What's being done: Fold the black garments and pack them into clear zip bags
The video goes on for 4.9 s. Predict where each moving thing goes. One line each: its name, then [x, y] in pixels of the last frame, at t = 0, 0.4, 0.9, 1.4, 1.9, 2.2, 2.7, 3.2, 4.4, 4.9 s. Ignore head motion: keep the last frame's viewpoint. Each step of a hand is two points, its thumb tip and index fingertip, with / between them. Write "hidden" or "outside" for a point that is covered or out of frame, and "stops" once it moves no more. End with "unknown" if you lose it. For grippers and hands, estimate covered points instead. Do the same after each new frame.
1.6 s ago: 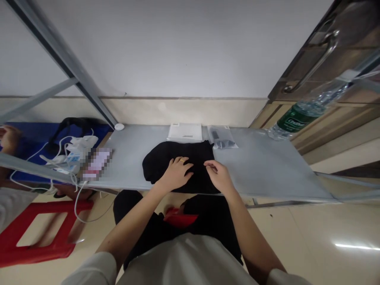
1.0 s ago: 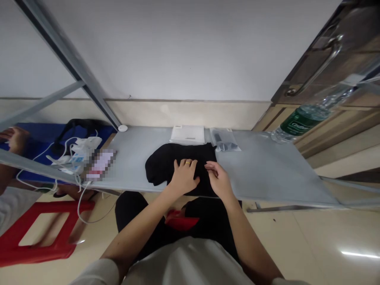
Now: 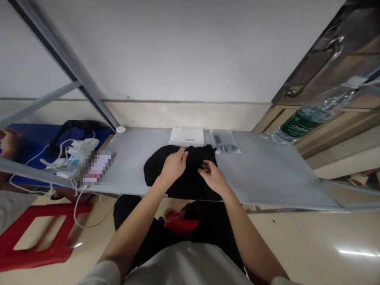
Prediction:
black garment: [191, 172] [188, 167] [188, 174] [189, 172] [190, 171] [191, 168] [191, 166] [183, 168] stops
navy shorts with yellow logo: [224, 142] [224, 142] [224, 142] [224, 142] [224, 142] [224, 142] [224, 142] [224, 142] [232, 136] [195, 145]
clear zip bag: [224, 142] [224, 142] [224, 142] [224, 142] [224, 142] [224, 142] [224, 142] [224, 142] [232, 134] [195, 144]
left hand: [186, 153]/[188, 155] [165, 140]/[171, 144] [166, 168]/[169, 175] [171, 194]/[172, 180] [172, 167]/[176, 165] [172, 142]/[172, 137] [183, 168]/[193, 157] [140, 164]/[143, 162] [180, 160]/[179, 151] [159, 150]/[164, 149]
right hand: [198, 169]/[201, 161] [208, 159]/[207, 154] [209, 178]/[210, 162] [211, 195]/[207, 186] [217, 167]/[213, 167] [212, 142]/[209, 138] [199, 160]/[195, 154] [198, 164]/[195, 155] [240, 141]/[241, 133] [214, 143]/[209, 137]

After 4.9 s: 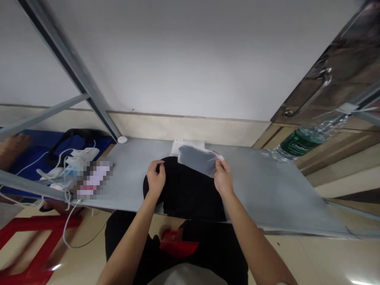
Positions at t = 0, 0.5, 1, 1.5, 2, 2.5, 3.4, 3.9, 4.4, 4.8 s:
navy shorts with yellow logo: [198, 161] [196, 165] [195, 169] [193, 173] [202, 181] [200, 182] [203, 168] [195, 199] stops
clear zip bag: [198, 160] [191, 170] [196, 176] [194, 176] [200, 181] [198, 182] [211, 179] [240, 176] [221, 177] [203, 175]
left hand: [161, 164]/[166, 163] [199, 177]/[205, 176] [191, 178]/[197, 179] [157, 164]/[162, 164] [200, 190]/[202, 177] [193, 184]/[202, 177] [197, 173]/[203, 165] [189, 182]/[193, 179] [187, 165]/[187, 156] [186, 166]/[187, 155]
right hand: [217, 160]/[212, 153] [202, 176]/[195, 171] [208, 181]/[205, 185] [217, 179]/[217, 181] [213, 183]/[212, 185] [211, 184]/[210, 186] [220, 176]/[217, 176] [252, 173]/[249, 171] [231, 162]/[218, 163] [219, 167]/[217, 162]

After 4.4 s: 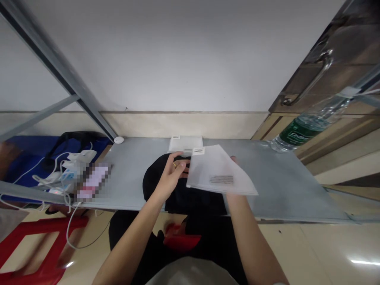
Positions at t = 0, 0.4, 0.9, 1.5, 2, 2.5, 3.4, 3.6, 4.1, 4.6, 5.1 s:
navy shorts with yellow logo: [195, 195] [195, 195] [195, 195] [195, 195] [195, 195] [204, 192] [193, 186] [194, 186] [195, 186] [195, 179] [200, 169]
clear zip bag: [218, 172] [200, 171] [192, 164] [189, 143] [188, 143] [185, 146] stops
left hand: [183, 162]/[183, 153] [183, 163]/[183, 152] [178, 157]/[180, 149] [176, 145]/[175, 138] [177, 152]/[177, 145] [200, 205]/[204, 182] [175, 168]/[176, 171] [177, 175]/[170, 171] [183, 196]/[181, 180] [171, 160]/[174, 159] [180, 166]/[174, 159]
right hand: [228, 156]/[216, 157] [217, 161]/[215, 157] [209, 161]/[207, 151] [204, 144]/[204, 136] [201, 154]/[198, 150] [215, 188]/[209, 181] [212, 177]/[213, 169] [208, 176]/[210, 166] [209, 189]/[205, 169] [206, 155]/[200, 155] [209, 144]/[205, 143]

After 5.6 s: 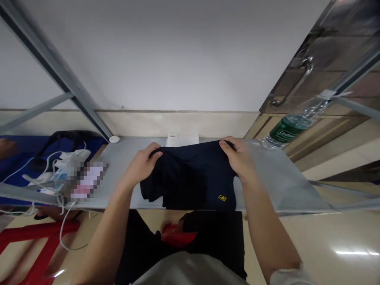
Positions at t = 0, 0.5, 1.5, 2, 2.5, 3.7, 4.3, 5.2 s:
navy shorts with yellow logo: [193, 170] [181, 173] [180, 176] [180, 174] [181, 176] [183, 179] stops
left hand: [161, 152]/[161, 154] [157, 150]/[154, 152] [151, 162]/[151, 161] [159, 170]/[162, 163] [157, 175]/[162, 164] [146, 163]/[150, 163] [138, 163]/[140, 161] [138, 164]/[135, 160]
right hand: [220, 141]/[217, 144] [203, 149]/[201, 152] [187, 167]/[186, 164] [177, 180]/[176, 173] [200, 161]/[197, 157] [218, 163]/[213, 162] stops

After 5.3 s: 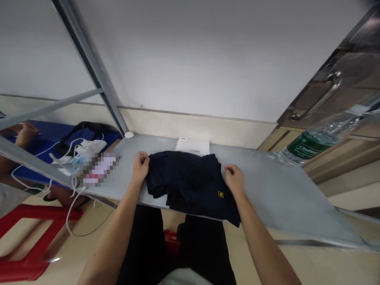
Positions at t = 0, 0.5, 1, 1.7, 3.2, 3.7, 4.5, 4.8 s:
navy shorts with yellow logo: [189, 180] [189, 179] [190, 179] [202, 188] [197, 181] [199, 177] [198, 177] [193, 174]
left hand: [148, 157]/[147, 156] [153, 160]/[154, 154] [164, 154]/[167, 142] [210, 160]/[211, 158] [183, 163]/[183, 160] [184, 171]/[182, 167] [180, 177]/[182, 182] [188, 172]/[182, 163]
right hand: [227, 170]/[223, 168] [223, 170]/[216, 170] [202, 169]/[195, 170] [214, 158]/[213, 154] [215, 165]/[215, 162] [216, 174]/[218, 173] [215, 184]/[207, 189] [193, 182]/[194, 168]

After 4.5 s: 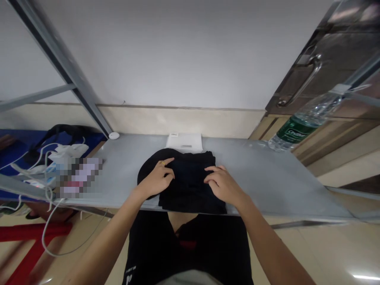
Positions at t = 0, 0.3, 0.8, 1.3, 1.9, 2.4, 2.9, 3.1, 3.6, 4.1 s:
navy shorts with yellow logo: [191, 173] [186, 171] [186, 169] [187, 166] [199, 170] [194, 172] [196, 156] [193, 153] [198, 146] [195, 157]
clear zip bag: [185, 142] [185, 142] [185, 142] [185, 142] [185, 142] [185, 142] [185, 142] [185, 142] [185, 142] [182, 134]
left hand: [172, 175]/[174, 180] [179, 169]/[172, 159] [177, 165]/[184, 158] [179, 158]/[184, 155] [198, 168]/[203, 164] [193, 162]/[184, 166] [200, 156]/[192, 143] [196, 152]/[189, 140] [183, 131]/[180, 127] [176, 145]/[177, 147]
right hand: [209, 178]/[201, 184] [186, 179]/[187, 164] [181, 177]/[186, 161] [185, 180]/[178, 176] [207, 163]/[203, 165] [200, 159]/[197, 167] [203, 149]/[198, 149] [199, 143]/[196, 145] [201, 136]/[198, 138] [196, 147]/[195, 149]

